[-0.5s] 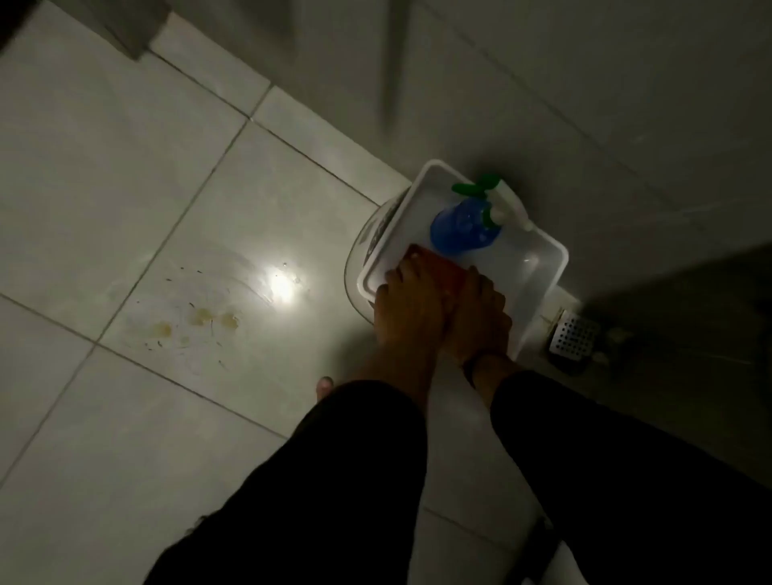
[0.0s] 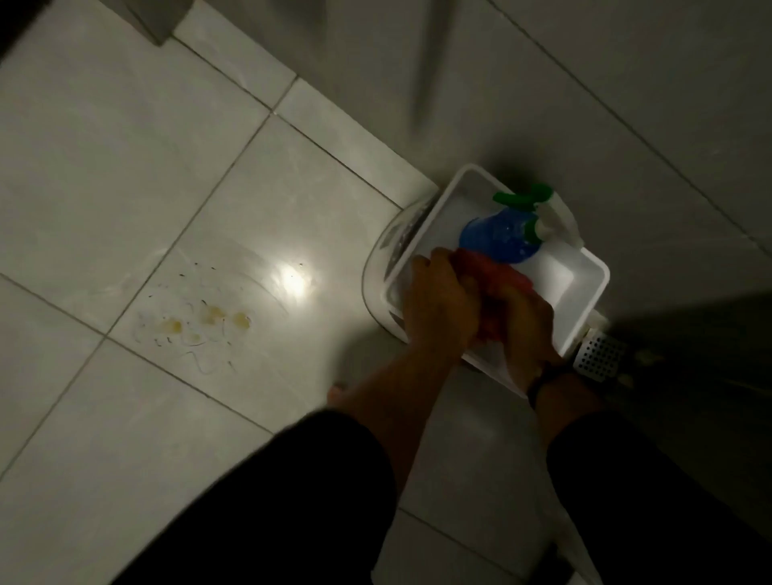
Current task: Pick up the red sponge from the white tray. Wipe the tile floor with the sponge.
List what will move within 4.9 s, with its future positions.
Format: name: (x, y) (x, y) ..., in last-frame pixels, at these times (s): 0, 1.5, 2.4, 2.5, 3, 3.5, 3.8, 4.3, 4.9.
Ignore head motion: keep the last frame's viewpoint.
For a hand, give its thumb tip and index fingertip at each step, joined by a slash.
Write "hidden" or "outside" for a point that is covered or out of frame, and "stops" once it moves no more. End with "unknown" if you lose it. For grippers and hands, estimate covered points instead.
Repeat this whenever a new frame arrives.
red sponge cloth: (490, 287) (118, 279) (183, 357) (157, 373) (207, 362) (235, 323) (204, 250) (157, 261) (114, 342)
left hand: (465, 270)/(450, 260) (132, 393)/(95, 380) stops
right hand: (483, 286)/(475, 278) (109, 305)/(101, 265) (175, 379)/(159, 348) (156, 394)/(139, 365) (208, 388)/(200, 355) (228, 343)/(228, 309) (195, 272)/(199, 241) (146, 279)/(148, 243) (120, 361)/(95, 335)

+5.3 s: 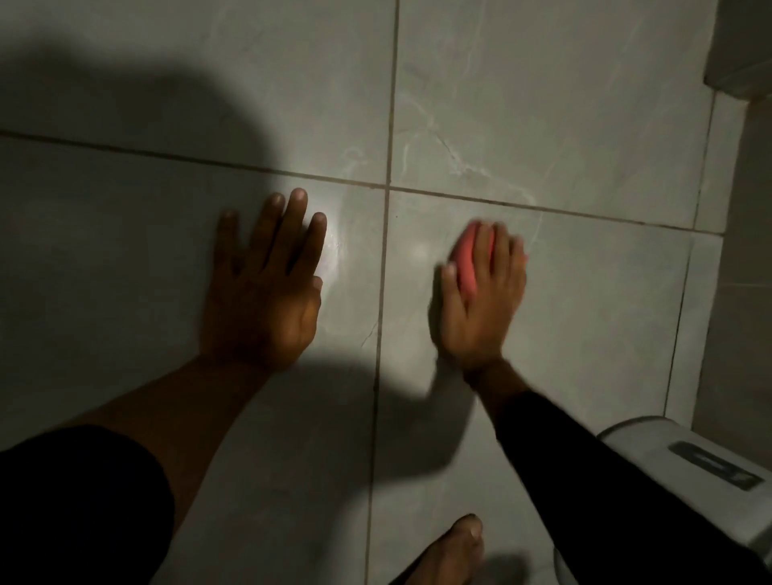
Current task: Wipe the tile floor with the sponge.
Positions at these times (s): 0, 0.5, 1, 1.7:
red sponge cloth: (484, 258) (479, 384) (555, 340) (546, 360)
right hand: (446, 260)/(482, 224) (455, 370)/(481, 333) (530, 336)/(568, 326) (514, 352)/(547, 340)

